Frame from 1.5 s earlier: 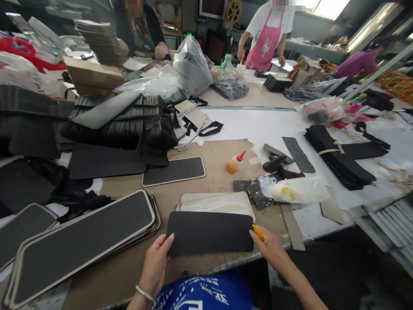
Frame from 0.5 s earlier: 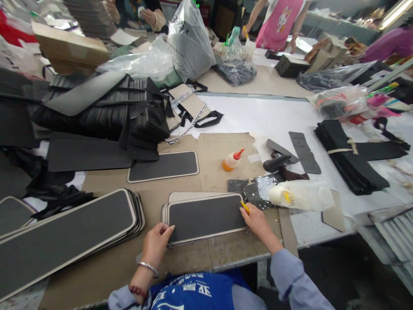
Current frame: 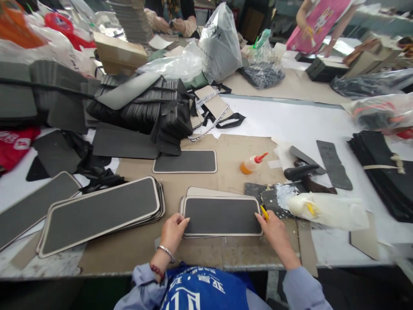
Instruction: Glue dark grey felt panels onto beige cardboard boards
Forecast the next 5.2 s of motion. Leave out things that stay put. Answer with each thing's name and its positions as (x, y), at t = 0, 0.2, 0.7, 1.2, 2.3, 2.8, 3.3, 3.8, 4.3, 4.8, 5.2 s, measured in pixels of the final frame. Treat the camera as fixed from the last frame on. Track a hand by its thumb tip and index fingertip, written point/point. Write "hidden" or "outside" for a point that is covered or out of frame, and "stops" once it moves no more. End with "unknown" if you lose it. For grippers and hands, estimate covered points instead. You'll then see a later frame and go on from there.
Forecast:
dark grey felt panel: (222, 216) (211, 215) (210, 214) (213, 214) (210, 214) (211, 215) (216, 211) stops
beige cardboard board: (222, 217) (211, 217) (209, 218) (210, 218) (213, 216) (214, 217) (219, 214) stops
yellow-handled glue brush: (265, 213) (255, 211) (255, 211) (257, 210) (258, 213) (261, 214) (264, 213) (263, 218) stops
left hand: (187, 218)/(182, 226) (180, 217)/(175, 226) (179, 218)/(175, 225) (176, 219)/(174, 220) (183, 214)/(180, 219) (182, 214)/(180, 217) (187, 212)/(184, 213) stops
right hand: (256, 214)/(262, 219) (251, 213)/(254, 216) (248, 214)/(252, 216) (248, 213)/(253, 216) (249, 214)/(252, 215) (251, 213)/(252, 219) (253, 213)/(252, 215) (253, 221)/(255, 224) stops

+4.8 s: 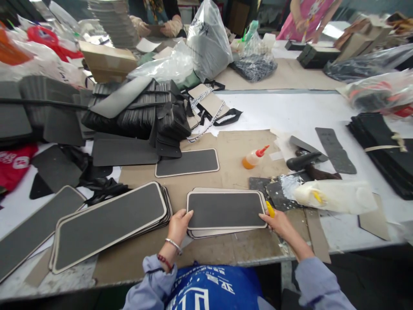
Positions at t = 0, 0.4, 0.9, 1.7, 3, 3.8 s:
dark grey felt panel: (226, 210) (223, 210) (223, 210) (225, 205) (107, 227) (101, 230)
beige cardboard board: (226, 211) (223, 211) (223, 211) (225, 206) (107, 228) (101, 231)
yellow-handled glue brush: (270, 209) (270, 210) (272, 210) (286, 210) (186, 197) (219, 209)
beige cardboard board: (226, 231) (226, 231) (226, 231) (226, 231) (226, 231) (229, 214)
left hand: (194, 211)/(192, 218) (195, 211)/(194, 217) (197, 209)/(194, 214) (185, 209)/(186, 212) (16, 265)/(28, 258) (195, 223)/(190, 220)
right hand: (261, 215)/(266, 219) (261, 215)/(265, 219) (262, 213)/(265, 219) (269, 211)/(274, 217) (174, 199)/(181, 206) (218, 204)/(217, 207)

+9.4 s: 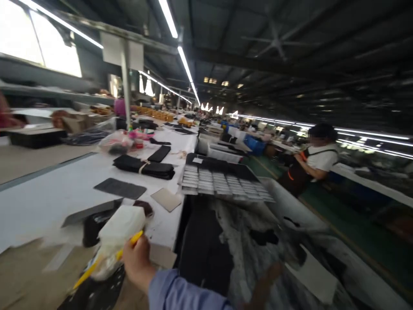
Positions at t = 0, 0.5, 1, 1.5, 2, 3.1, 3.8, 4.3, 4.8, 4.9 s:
yellow-handled glue brush: (110, 259) (130, 248) (145, 263) hidden outside outside outside outside outside outside
right hand: (131, 238)/(128, 236) (134, 235)/(125, 236) (139, 260)/(138, 266) unknown

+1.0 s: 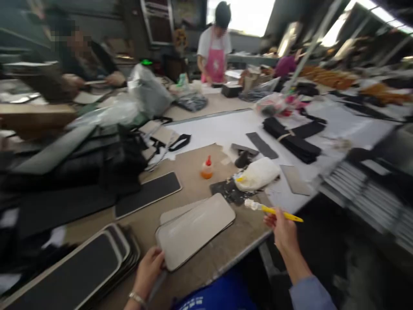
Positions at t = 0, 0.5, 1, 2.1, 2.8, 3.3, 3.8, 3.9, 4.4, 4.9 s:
yellow-handled glue brush: (272, 211) (178, 235) (222, 207) (191, 251) (234, 215) (226, 220) (203, 237) (224, 232) (180, 275) (216, 237)
beige cardboard board: (197, 230) (191, 232) (189, 233) (187, 235) (196, 233) (200, 232) (195, 232) (194, 232) (192, 231) (191, 233)
left hand: (164, 250)/(164, 254) (162, 256)/(159, 261) (161, 257)/(160, 259) (161, 260)/(160, 262) (165, 259)/(164, 261) (169, 258)/(167, 261) (167, 258)/(165, 258) unknown
right hand: (271, 205)/(264, 207) (179, 232)/(180, 232) (222, 206)/(222, 205) (189, 253)/(187, 248) (234, 217)/(230, 212) (225, 220)/(219, 215) (206, 240)/(200, 233) (221, 236)/(217, 227) (178, 281)/(173, 274) (218, 236)/(214, 233)

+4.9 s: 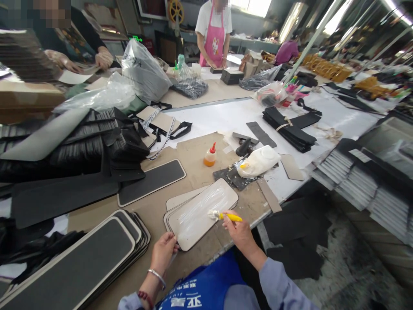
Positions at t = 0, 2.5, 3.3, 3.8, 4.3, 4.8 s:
yellow-handled glue brush: (226, 216) (90, 195) (174, 206) (231, 213) (235, 190) (229, 188)
dark grey felt panel: hidden (41, 200) (125, 217) (182, 229) (204, 213) (203, 211)
right hand: (228, 215)/(223, 213) (92, 196)/(92, 193) unknown

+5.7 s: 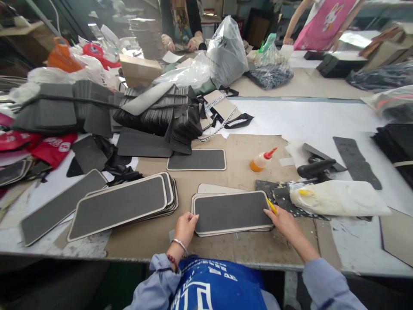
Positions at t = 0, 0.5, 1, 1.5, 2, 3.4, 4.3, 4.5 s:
yellow-handled glue brush: (272, 207) (271, 206) (270, 205) (270, 206) (273, 232) (278, 233) (273, 226) (273, 225)
beige cardboard board: (232, 214) (232, 214) (232, 213) (231, 213) (232, 213) (217, 219) (223, 218) (223, 218)
dark grey felt panel: (232, 212) (231, 213) (232, 211) (230, 212) (231, 212) (216, 217) (222, 217) (222, 217)
left hand: (198, 215)/(195, 224) (199, 216)/(196, 217) (196, 217)/(196, 215) (205, 215)/(204, 218) (206, 215)/(206, 217) (191, 223)/(190, 222) (195, 220)/(194, 222) (195, 220)/(194, 222)
right hand: (266, 210)/(269, 212) (267, 211)/(272, 214) (266, 210)/(271, 214) (266, 211)/(271, 213) (266, 230)/(266, 237) (268, 224)/(263, 226) (261, 225)/(263, 230) (261, 225)/(264, 231)

